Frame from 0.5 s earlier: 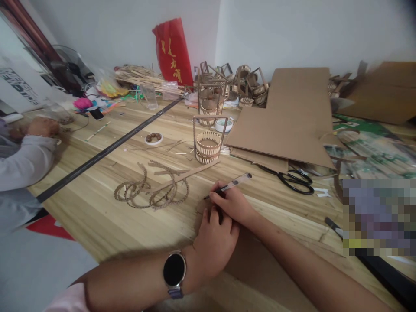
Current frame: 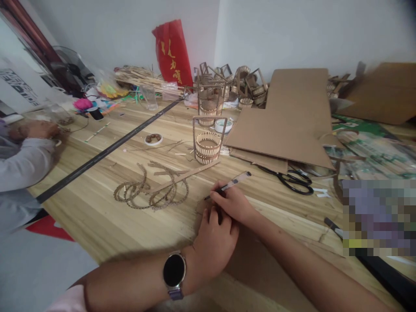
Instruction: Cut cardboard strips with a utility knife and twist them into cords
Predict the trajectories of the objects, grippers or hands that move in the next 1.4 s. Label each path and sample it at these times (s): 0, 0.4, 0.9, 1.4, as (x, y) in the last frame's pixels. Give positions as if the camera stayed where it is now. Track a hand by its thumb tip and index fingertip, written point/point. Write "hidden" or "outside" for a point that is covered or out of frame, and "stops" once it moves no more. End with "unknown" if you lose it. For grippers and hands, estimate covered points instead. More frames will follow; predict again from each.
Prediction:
black and clear pen: (228, 185) (232, 181) (235, 187) (264, 200)
right hand: (214, 195)/(213, 196) (218, 195)/(218, 196) (218, 198)/(221, 199) (242, 208)/(245, 211)

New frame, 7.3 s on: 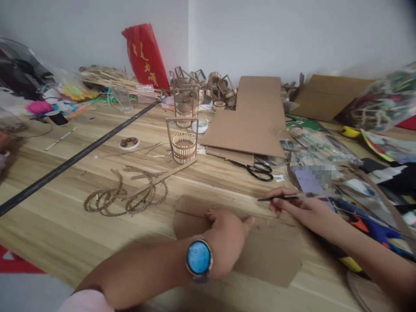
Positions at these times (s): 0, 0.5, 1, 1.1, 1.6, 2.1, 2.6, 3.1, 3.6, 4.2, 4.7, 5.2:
black and clear pen: (286, 197) (285, 208) (237, 184) (243, 178) stops
long narrow cardboard strip: hidden (238, 197) (228, 188) stops
cardboard piece with angled corners: (242, 242) (242, 242) (238, 241) (239, 241) (241, 265) (235, 262) (238, 263) (238, 263) (238, 254) stops
yellow and black utility knife: (339, 253) (339, 253) (339, 253) (339, 253) (339, 253) (339, 253) (348, 235) (274, 257) (278, 245) (255, 230) (252, 226) (251, 225)
right hand: (270, 200)/(265, 201) (279, 203)/(269, 195) (252, 190)/(250, 185) (253, 196)/(250, 190) (264, 210)/(267, 218) (321, 216)/(320, 217) (328, 217)/(329, 233) (257, 235)/(248, 234) (268, 245)/(258, 225) (246, 227)/(248, 232) (245, 227)/(247, 231) (245, 225)/(246, 229)

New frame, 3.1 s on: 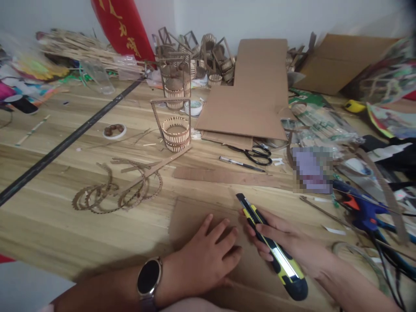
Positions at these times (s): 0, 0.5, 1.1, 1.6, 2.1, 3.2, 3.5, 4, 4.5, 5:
yellow and black utility knife: (272, 247) (274, 229) (252, 217) (249, 213) (248, 212) (244, 212) (246, 212) (249, 214) (252, 215) (258, 219)
left hand: (234, 285)/(239, 249) (216, 261)/(216, 225) (231, 234)/(220, 193) stops
right hand: (255, 224)/(245, 221) (264, 228)/(254, 209) (243, 212)/(245, 216) (242, 213)/(243, 216) (242, 211)/(243, 214) (255, 216)/(242, 215) (258, 215)/(246, 217) (258, 215)/(247, 217) (261, 217)/(249, 219) (269, 220)/(257, 224)

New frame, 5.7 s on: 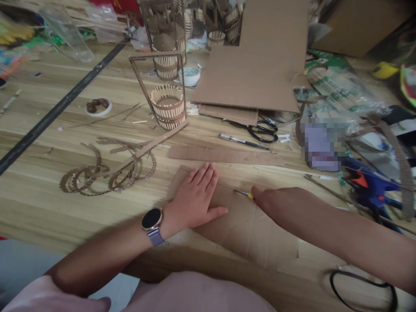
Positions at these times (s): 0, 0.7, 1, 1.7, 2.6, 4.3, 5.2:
yellow and black utility knife: (263, 201) (272, 205) (275, 206) (283, 211) hidden hidden hidden
right hand: (273, 201)/(259, 203) (283, 205)/(267, 210) (285, 206)/(270, 211) (291, 209)/(278, 216) unknown

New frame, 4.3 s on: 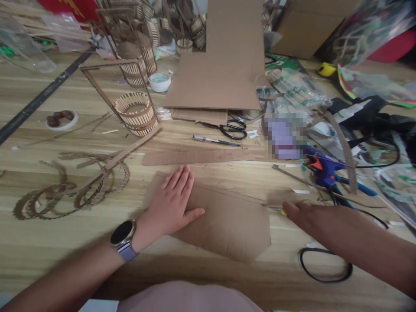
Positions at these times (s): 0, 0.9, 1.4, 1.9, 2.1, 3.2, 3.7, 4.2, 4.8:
yellow and black utility knife: hidden hidden (254, 203) (236, 196) (237, 195) hidden hidden (281, 200) (222, 191)

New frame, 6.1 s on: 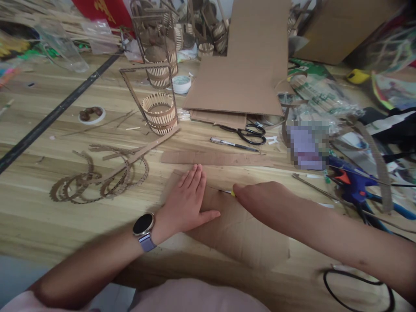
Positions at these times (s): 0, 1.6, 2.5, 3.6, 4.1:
yellow and black utility knife: (246, 198) (291, 209) (211, 188) (211, 189) (215, 189)
left hand: (220, 215)/(204, 173) (182, 206)/(177, 186) (203, 242)/(194, 208) (202, 249)/(197, 202) (201, 252)/(198, 202)
right hand: (257, 197)/(245, 199) (271, 204)/(271, 204) (204, 189)/(207, 190) (219, 189)/(213, 195) (225, 188)/(215, 192)

